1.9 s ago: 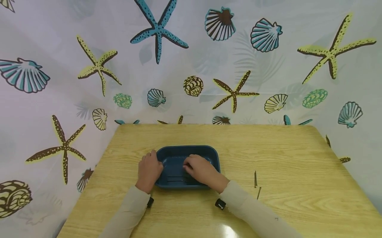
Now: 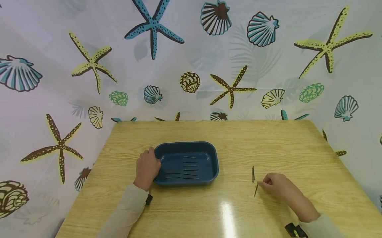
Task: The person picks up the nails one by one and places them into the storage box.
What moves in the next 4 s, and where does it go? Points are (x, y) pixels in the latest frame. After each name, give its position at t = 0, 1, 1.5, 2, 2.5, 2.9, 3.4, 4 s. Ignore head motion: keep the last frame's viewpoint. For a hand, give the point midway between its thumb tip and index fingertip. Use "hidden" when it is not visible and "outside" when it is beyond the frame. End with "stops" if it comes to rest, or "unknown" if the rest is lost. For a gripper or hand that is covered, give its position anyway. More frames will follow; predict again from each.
dark metal nail: (256, 190) (258, 185) (258, 184) (258, 183) (257, 176) (253, 172) (238, 162) (220, 160)
right hand: (258, 182) (257, 185) (257, 185) (257, 182) (255, 175) (252, 172) (239, 164) (220, 160)

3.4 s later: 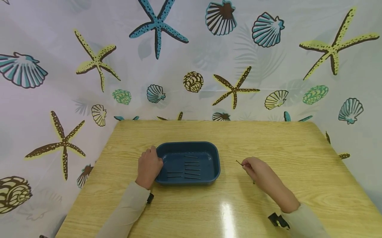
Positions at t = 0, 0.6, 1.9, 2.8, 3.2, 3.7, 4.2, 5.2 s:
dark metal nail: (241, 163) (223, 160) (185, 163) (173, 167) stops
right hand: (241, 164) (223, 160) (189, 163) (177, 165) stops

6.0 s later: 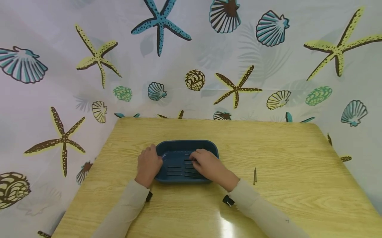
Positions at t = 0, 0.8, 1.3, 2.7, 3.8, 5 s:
dark metal nail: (256, 175) (256, 175) (256, 175) (261, 180) (258, 175) (241, 162)
right hand: (193, 159) (248, 161) (260, 168) (260, 177) (258, 173) (243, 163)

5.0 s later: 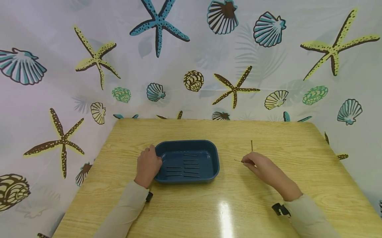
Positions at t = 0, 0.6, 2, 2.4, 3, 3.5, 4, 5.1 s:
dark metal nail: (240, 161) (220, 155) (184, 162) (177, 162) (174, 163) stops
right hand: (242, 162) (222, 156) (187, 161) (180, 160) stops

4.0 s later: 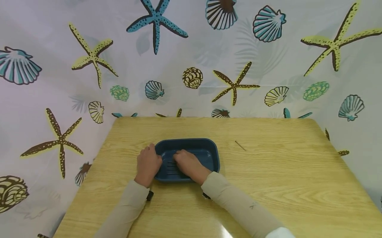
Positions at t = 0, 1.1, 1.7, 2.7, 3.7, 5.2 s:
right hand: (178, 159) (178, 160) (177, 158) (225, 136) (239, 143) (236, 144)

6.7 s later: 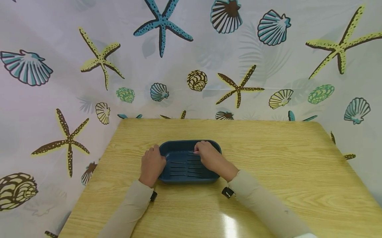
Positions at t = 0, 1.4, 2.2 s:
dark metal nail: (192, 152) (175, 157) (174, 157)
right hand: (197, 152) (179, 155) (178, 154)

